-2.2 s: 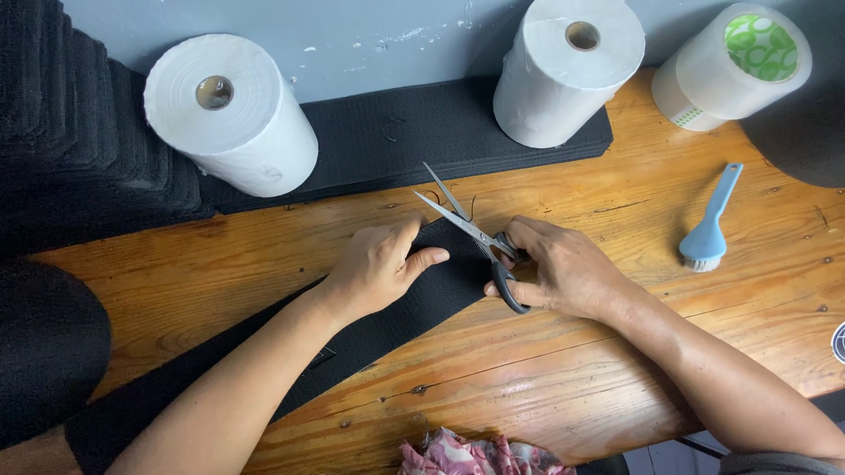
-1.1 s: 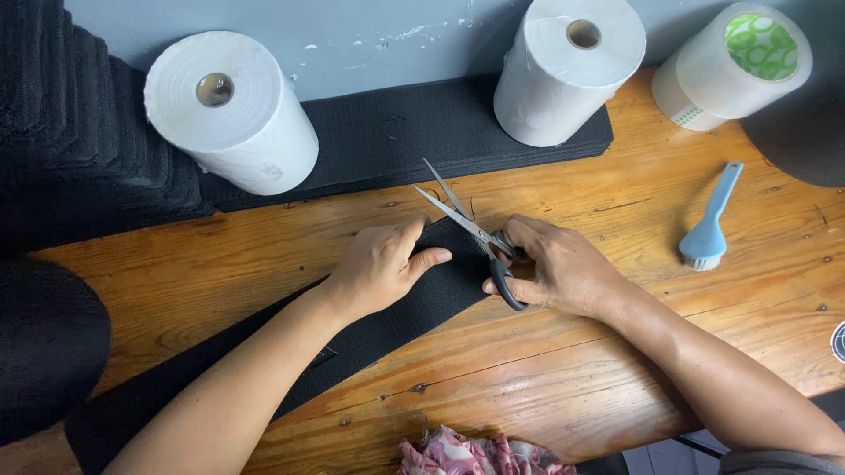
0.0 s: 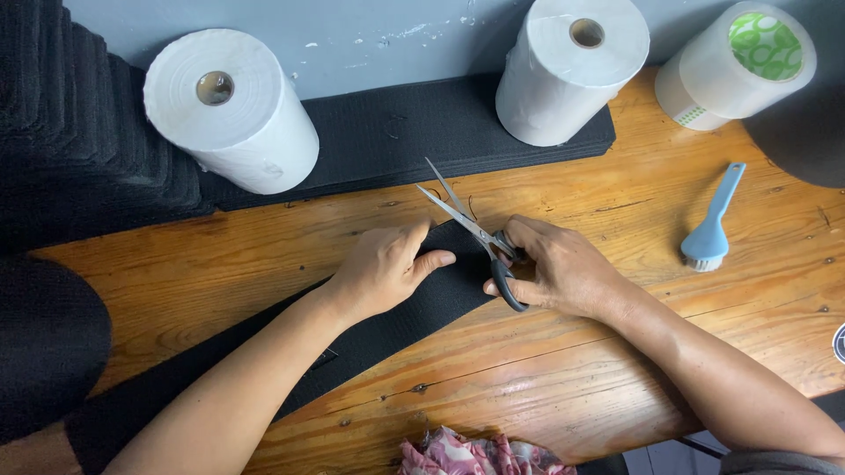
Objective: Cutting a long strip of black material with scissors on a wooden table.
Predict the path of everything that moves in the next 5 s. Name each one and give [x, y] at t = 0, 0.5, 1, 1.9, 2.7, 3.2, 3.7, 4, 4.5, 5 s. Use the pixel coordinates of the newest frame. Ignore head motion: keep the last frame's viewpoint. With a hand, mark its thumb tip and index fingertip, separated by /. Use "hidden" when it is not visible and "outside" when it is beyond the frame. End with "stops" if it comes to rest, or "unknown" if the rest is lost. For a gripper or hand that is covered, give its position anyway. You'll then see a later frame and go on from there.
black-handled scissors: [485, 237] [484, 237] [485, 237] [536, 208] [525, 215] [513, 234] [511, 230] [527, 227] [538, 230] [513, 232]
left hand: [448, 258]/[431, 239] [449, 258]/[430, 240] [451, 258]/[432, 241] [443, 247]/[422, 226] [435, 245]/[412, 233] [440, 245]/[413, 238] [439, 236]/[413, 241] stops
right hand: [484, 287]/[512, 261] [486, 288]/[514, 263] [484, 288]/[512, 262] [516, 239]/[535, 237] [510, 242]/[530, 241] [495, 260]/[511, 259] [496, 263]/[513, 260] [517, 258]/[536, 255] [528, 269]/[547, 260] [509, 268]/[525, 274]

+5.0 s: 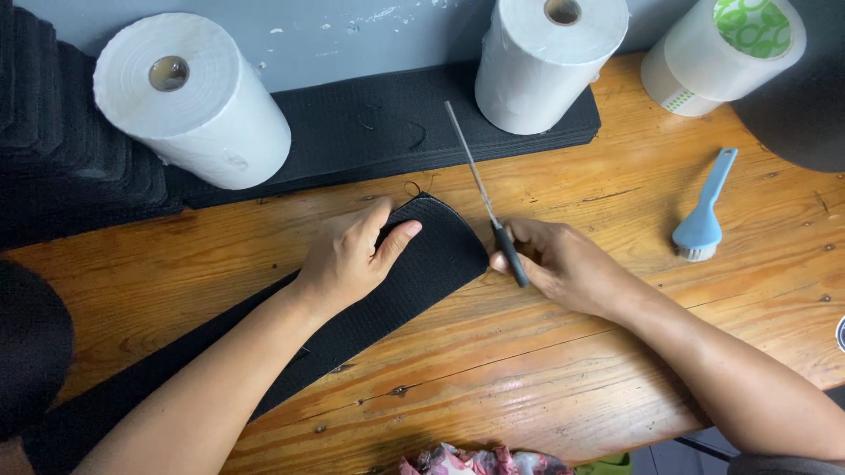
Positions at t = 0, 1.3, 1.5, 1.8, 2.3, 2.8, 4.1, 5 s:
black-handled scissors: [494, 222] [514, 257] [514, 257] [512, 261] [509, 264] [508, 259] [507, 263] [480, 226]
left hand: [413, 221]/[389, 233] [415, 234]/[386, 215] [415, 234]/[384, 217] [412, 230]/[385, 224] [411, 230]/[388, 224] [411, 231]/[386, 222] [413, 231]/[387, 220] [406, 210]/[390, 236]
right hand: [489, 259]/[508, 266] [522, 314]/[555, 288] [524, 316]/[556, 288] [518, 316]/[543, 290] [514, 317]/[543, 295] [511, 309]/[540, 289] [504, 314]/[542, 291] [471, 263]/[487, 264]

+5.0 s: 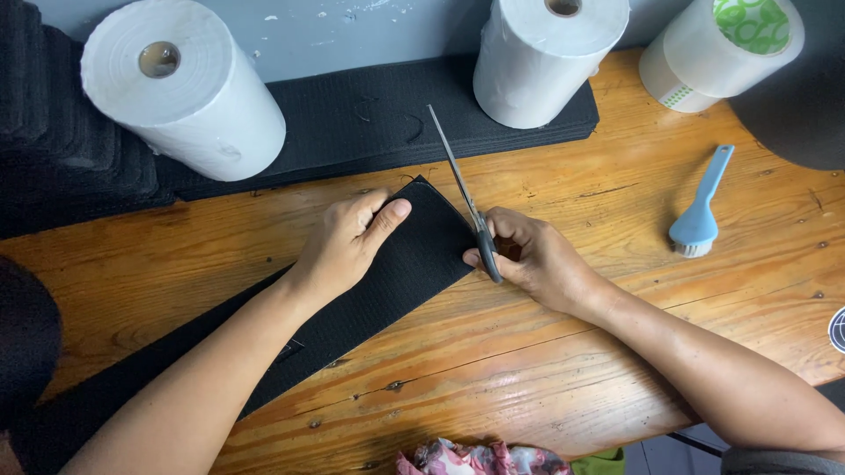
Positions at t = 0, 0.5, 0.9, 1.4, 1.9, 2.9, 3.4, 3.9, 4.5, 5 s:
black-handled scissors: [477, 220] [477, 226] [479, 230] [477, 228] [495, 237] [499, 234] [492, 256] [496, 265] [494, 264] [488, 257]
left hand: [402, 204]/[386, 230] [406, 194]/[402, 220] [405, 203]/[396, 221] [402, 203]/[391, 223] [409, 209]/[396, 227] [388, 206]/[383, 233] [389, 209]/[382, 234] [402, 214]/[390, 235] stops
right hand: [467, 258]/[483, 259] [466, 261]/[487, 262] [468, 267]/[484, 268] [483, 264]/[494, 271] [494, 274]/[519, 282] [499, 270]/[508, 283] [490, 294]/[506, 294] [496, 311]/[518, 305] [495, 311]/[524, 302] [488, 302]/[519, 298]

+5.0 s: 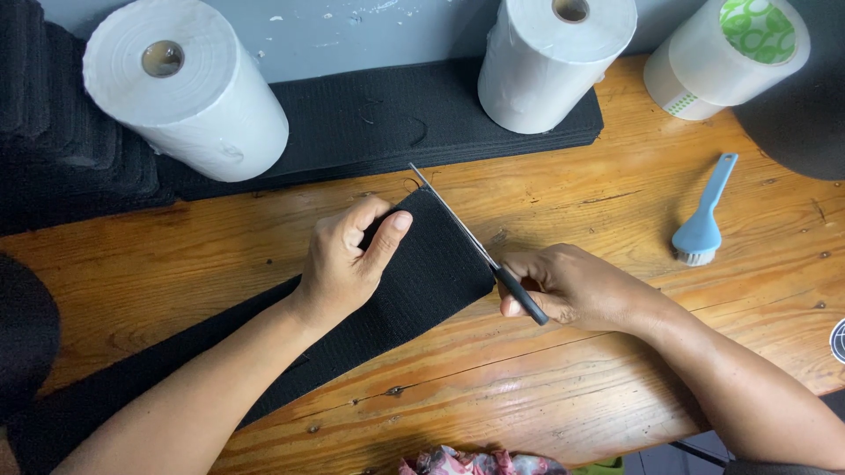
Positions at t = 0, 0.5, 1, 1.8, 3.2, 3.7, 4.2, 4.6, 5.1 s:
black-handled scissors: [491, 261] [500, 257] [493, 259] [497, 250] [494, 241] stops
left hand: [400, 212]/[394, 235] [408, 213]/[399, 238] [409, 214]/[401, 236] [411, 216]/[401, 234] [415, 218]/[406, 229] [415, 220]/[409, 233] [417, 222]/[409, 235] stops
right hand: [491, 307]/[523, 303] [496, 302]/[520, 300] [487, 302]/[515, 298] [494, 294]/[519, 281] [495, 290]/[523, 268] [503, 293]/[531, 265] [510, 293]/[537, 265] [501, 290]/[526, 262] [507, 286]/[532, 265]

